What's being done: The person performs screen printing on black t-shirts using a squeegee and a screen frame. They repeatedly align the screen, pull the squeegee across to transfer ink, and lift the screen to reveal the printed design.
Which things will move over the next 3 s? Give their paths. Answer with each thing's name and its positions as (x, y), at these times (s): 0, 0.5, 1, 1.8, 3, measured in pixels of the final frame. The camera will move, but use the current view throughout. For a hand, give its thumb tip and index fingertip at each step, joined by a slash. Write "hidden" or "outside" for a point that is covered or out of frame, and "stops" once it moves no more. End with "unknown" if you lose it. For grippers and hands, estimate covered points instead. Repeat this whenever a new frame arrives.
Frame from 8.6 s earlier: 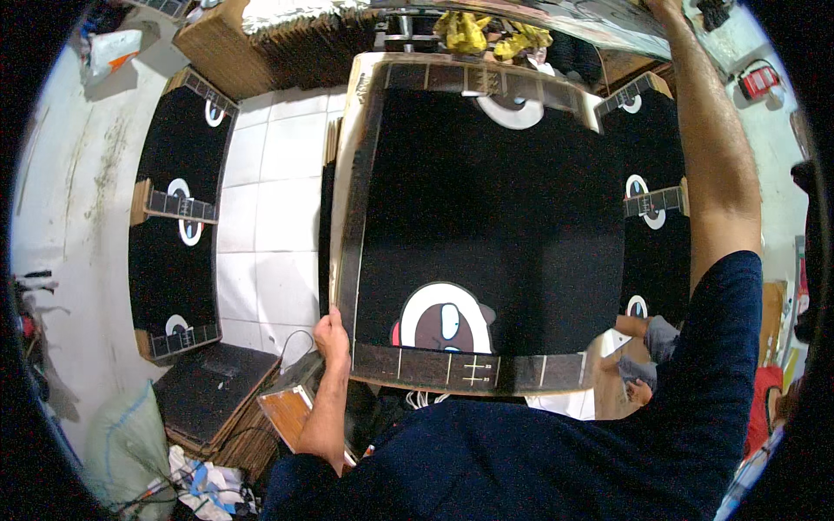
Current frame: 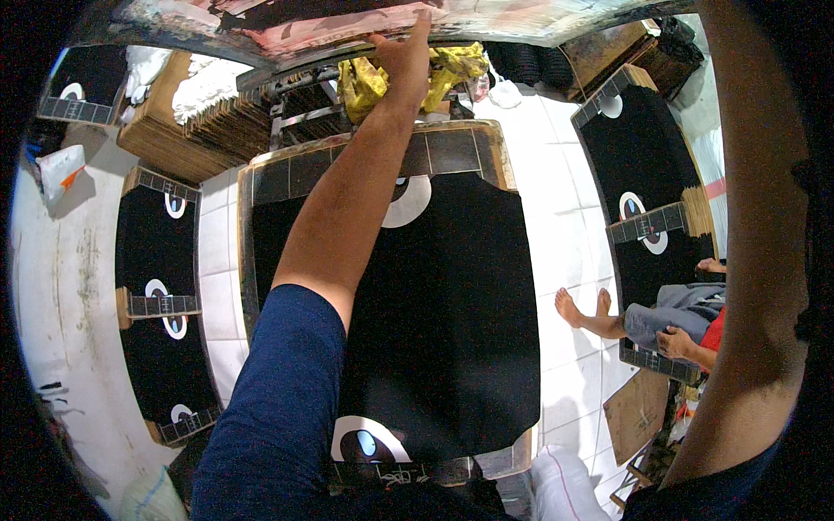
hinged screen printing frame: hidden hidden hidden (392, 33) (402, 12)
left hand: (420, 18)/(375, 28) (448, 157)/(451, 138) (276, 378)/(262, 375) (274, 412)/(275, 421) (273, 398)/(268, 400)

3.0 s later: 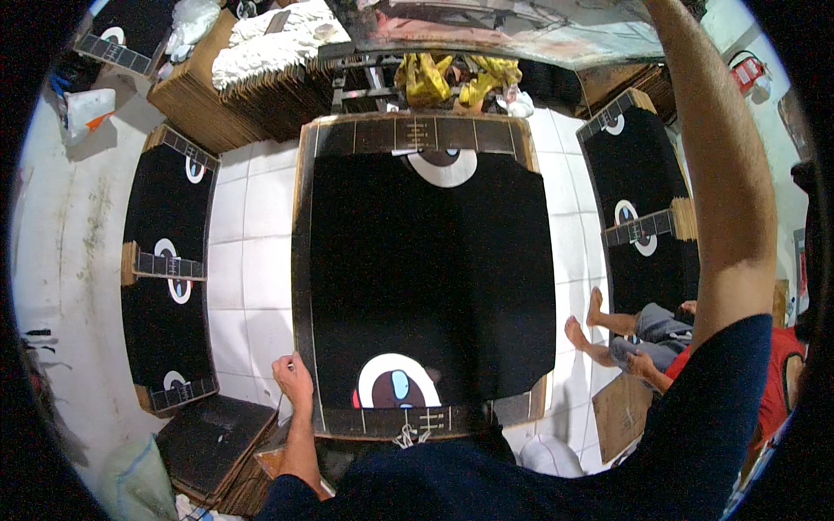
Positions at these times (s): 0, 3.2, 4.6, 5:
hinged screen printing frame: (489, 26) hidden (466, 193) (466, 193)
board with black printed t-shirt: (427, 274) (416, 300) stops
left hand: (297, 348)/(291, 351) (528, 349)/(544, 326) (402, 298)/(354, 261) (401, 297)/(358, 263)

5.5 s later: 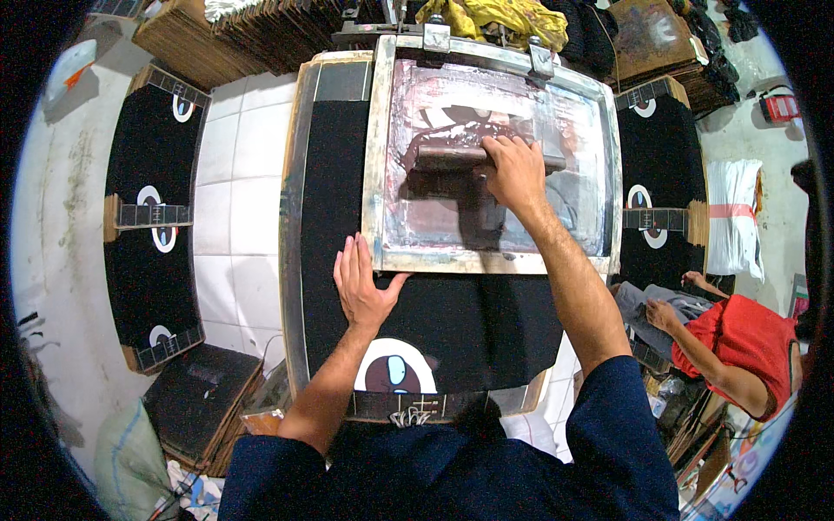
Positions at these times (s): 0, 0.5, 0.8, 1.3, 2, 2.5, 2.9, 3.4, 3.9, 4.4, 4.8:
hinged screen printing frame: (493, 156) (493, 156) (493, 156) (493, 156) (493, 156) (492, 161) (487, 157) (486, 156) (483, 157) (494, 158) (578, 38)
squeegee: (487, 155) (483, 115) (483, 87) (481, 113) (486, 153) (490, 121) (484, 98) (479, 144) (472, 54) (489, 64) (489, 64)
right hand: (486, 169)/(487, 145) (492, 123)/(485, 109) (493, 101)/(484, 86) (488, 126)/(483, 105) (492, 164)/(485, 149) (494, 134)/(489, 110) (489, 116)/(486, 90) (494, 160)/(486, 137) (485, 64)/(479, 37) (475, 230)/(490, 210) outside

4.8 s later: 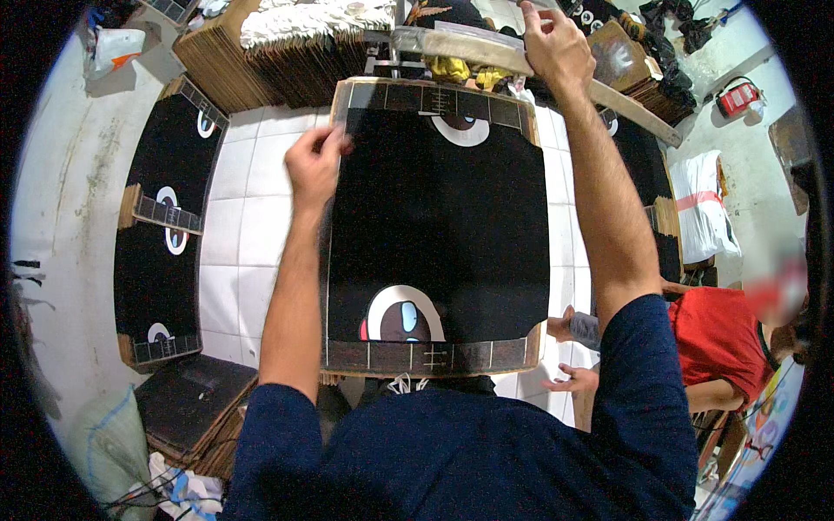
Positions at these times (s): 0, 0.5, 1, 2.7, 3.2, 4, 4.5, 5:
hinged screen printing frame: (534, 63) (531, 41) (520, 38) (524, 42) (527, 44) (554, 52) (572, 60) (593, 71)
board with black printed t-shirt: hidden hidden (325, 262) (380, 229) (392, 217) (425, 245) (427, 240) (430, 236)
left hand: (337, 141)/(336, 137) (306, 347)/(311, 351) (306, 353)/(303, 351) (370, 313)/(354, 303) (249, 320)/(260, 333) (330, 354)/(297, 347) (327, 341)/(295, 335) (329, 333)/(297, 327)
right hand: (524, 10)/(541, 18) outside outside outside outside outside unknown

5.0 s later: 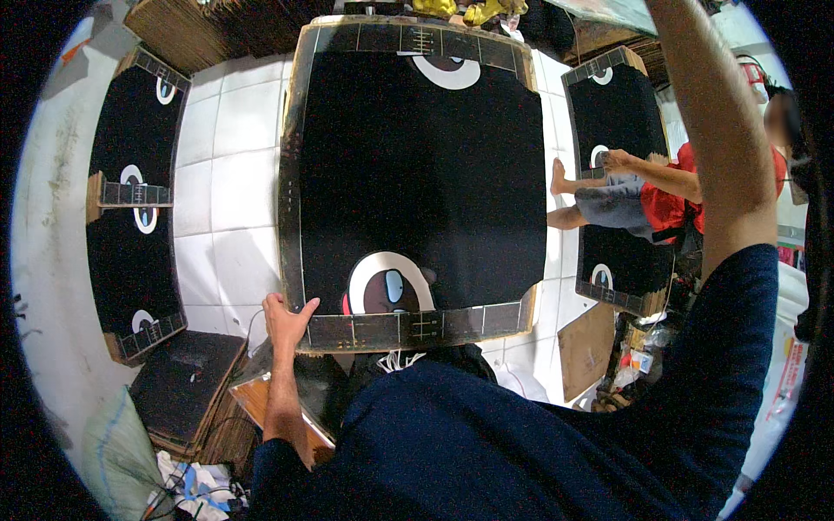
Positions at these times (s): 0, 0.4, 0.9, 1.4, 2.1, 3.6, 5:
hinged screen printing frame: (612, 13) (501, 57) (466, 104) (466, 104) (466, 104) (465, 104) outside
squeegee: hidden outside (453, 24) (454, 28) (455, 42) (447, 35) hidden
left hand: (314, 300)/(278, 296) (312, 110)/(351, 95) (387, 193)/(342, 162) (392, 199)/(352, 157) (390, 201)/(352, 158) (393, 191)/(346, 147) (261, 243)/(255, 248)
right hand: outside (524, 39)/(524, 38) (454, 43)/(472, 10) (454, 33)/(451, 21) (452, 50)/(455, 35) (450, 45)/(452, 27) outside

